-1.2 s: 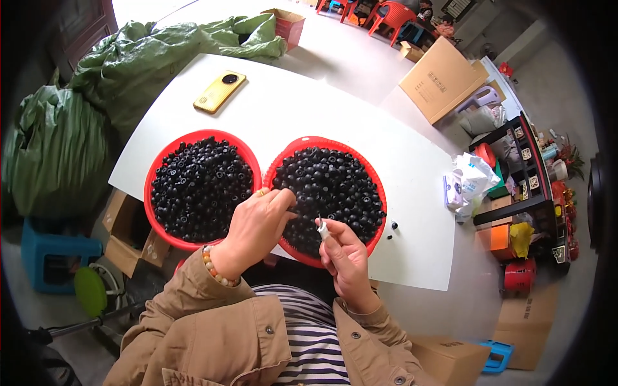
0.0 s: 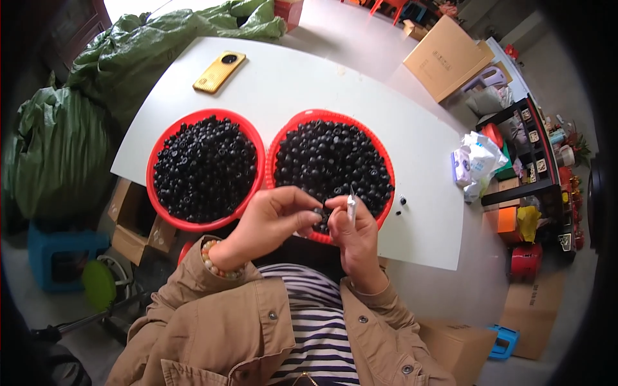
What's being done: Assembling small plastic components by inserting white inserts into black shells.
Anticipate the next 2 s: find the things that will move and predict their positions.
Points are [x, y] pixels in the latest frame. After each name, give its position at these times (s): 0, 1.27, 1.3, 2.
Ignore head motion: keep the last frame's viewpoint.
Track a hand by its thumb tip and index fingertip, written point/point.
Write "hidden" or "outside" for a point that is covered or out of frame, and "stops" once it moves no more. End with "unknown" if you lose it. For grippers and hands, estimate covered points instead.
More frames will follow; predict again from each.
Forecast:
small metal tool with white wrapped handle: [351, 207] [320, 214] stops
small round black plastic shell: [319, 212] [308, 209] stops
left hand: [316, 216]/[319, 208] [306, 210]/[310, 202] [307, 211]/[311, 203] [298, 194]/[306, 208]
right hand: [339, 212]/[329, 203] [326, 226]/[316, 207] [327, 225]/[317, 207] [330, 228]/[321, 203]

